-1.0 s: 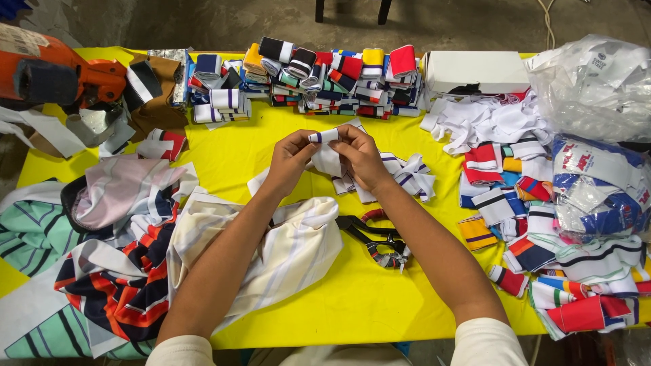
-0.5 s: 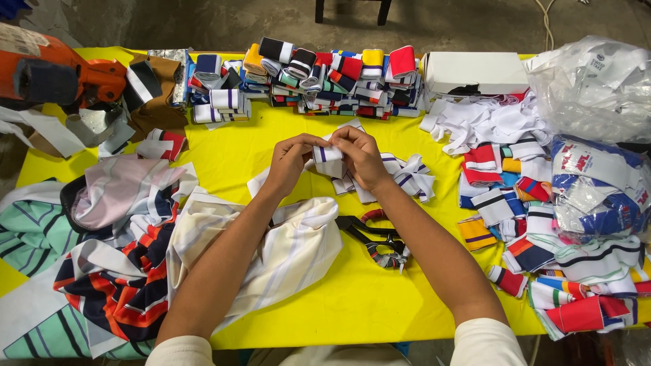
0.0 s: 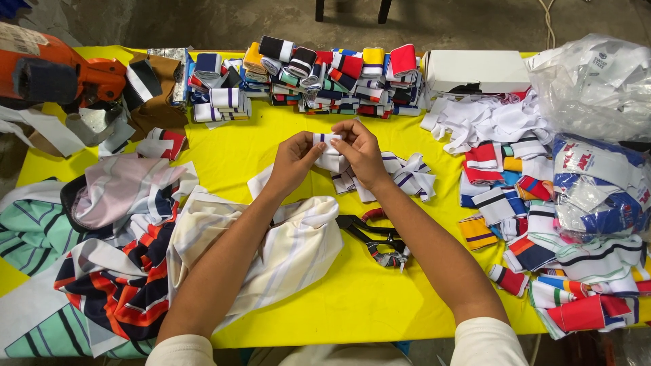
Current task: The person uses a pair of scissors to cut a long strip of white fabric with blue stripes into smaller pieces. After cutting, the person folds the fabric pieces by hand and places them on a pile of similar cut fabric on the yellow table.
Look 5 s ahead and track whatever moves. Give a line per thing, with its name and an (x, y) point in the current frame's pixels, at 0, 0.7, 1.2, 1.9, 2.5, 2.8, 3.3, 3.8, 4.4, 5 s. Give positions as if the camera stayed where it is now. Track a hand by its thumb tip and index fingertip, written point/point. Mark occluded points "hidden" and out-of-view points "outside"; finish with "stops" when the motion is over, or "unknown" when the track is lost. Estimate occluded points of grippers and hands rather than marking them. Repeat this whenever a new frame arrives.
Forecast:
left hand: (323, 148)/(325, 142) (322, 149)/(322, 138) (320, 146)/(321, 136) (322, 147)/(321, 135) (314, 150)/(325, 142) (310, 138)/(320, 129) (321, 146)/(326, 137) (316, 144)/(319, 136) (323, 146)/(322, 135) (321, 144)/(319, 132)
right hand: (332, 140)/(333, 130) (331, 142)/(329, 139) (329, 143)/(328, 138) (329, 143)/(327, 138) (343, 132)/(332, 135) (330, 144)/(331, 137) (320, 150)/(321, 123) (323, 149)/(319, 136) (333, 139)/(330, 137) (333, 138)/(330, 133)

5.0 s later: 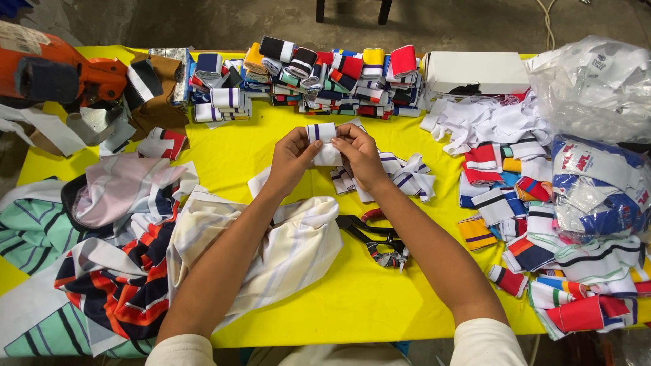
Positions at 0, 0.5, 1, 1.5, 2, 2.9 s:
left hand: (321, 145)/(319, 133) (329, 144)/(312, 114) (321, 139)/(322, 131) (322, 142)/(322, 131) (317, 148)/(324, 138) (318, 146)/(321, 139)

